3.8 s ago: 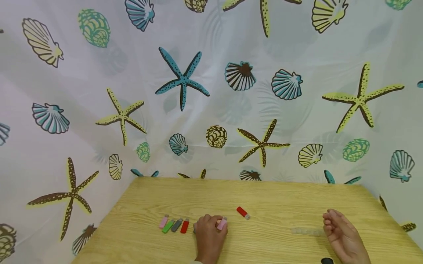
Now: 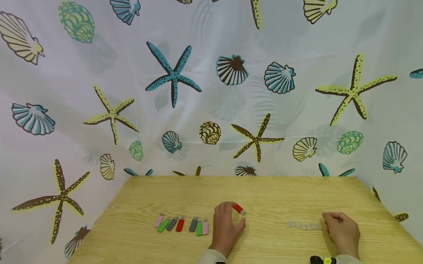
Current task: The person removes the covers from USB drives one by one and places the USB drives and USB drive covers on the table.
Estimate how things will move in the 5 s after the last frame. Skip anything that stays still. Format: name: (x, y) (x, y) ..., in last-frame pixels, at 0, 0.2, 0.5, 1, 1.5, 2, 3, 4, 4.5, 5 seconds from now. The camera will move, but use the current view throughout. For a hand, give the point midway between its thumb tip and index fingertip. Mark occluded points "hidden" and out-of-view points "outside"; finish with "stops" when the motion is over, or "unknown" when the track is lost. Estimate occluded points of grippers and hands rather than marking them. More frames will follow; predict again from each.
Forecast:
red USB drive: (237, 208) (237, 208) (236, 209) (238, 209) (234, 215) (242, 223) (245, 225) (245, 226) (245, 225) (247, 223)
clear USB drive cover: (243, 213) (243, 213) (242, 214) (243, 211) (246, 215) (250, 219) (254, 222) stops
left hand: (240, 206) (243, 206) (243, 208) (243, 203) (244, 207) (251, 216) (252, 217) (250, 221) (249, 222) (240, 216)
right hand: (321, 210) (321, 210) (320, 210) (323, 205) (287, 202) (258, 215) (259, 220) (257, 221) (257, 221) (265, 217)

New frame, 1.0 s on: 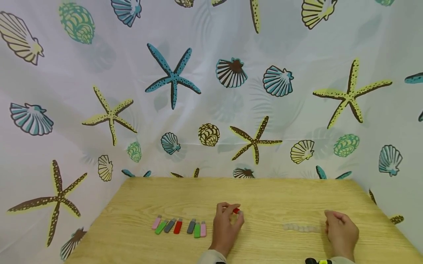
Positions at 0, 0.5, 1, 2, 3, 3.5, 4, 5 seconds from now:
red USB drive: (236, 210) (233, 216) (241, 225) (243, 227) (244, 228) (244, 227) (246, 224) (215, 206)
clear USB drive cover: (241, 213) (245, 216) (248, 220) (252, 223) (253, 224) (252, 223) (255, 222) (315, 211)
left hand: (242, 205) (242, 209) (249, 218) (250, 219) (248, 223) (247, 223) (239, 218) (219, 201)
right hand: (320, 207) (285, 204) (256, 217) (257, 222) (255, 223) (256, 223) (263, 219) (311, 202)

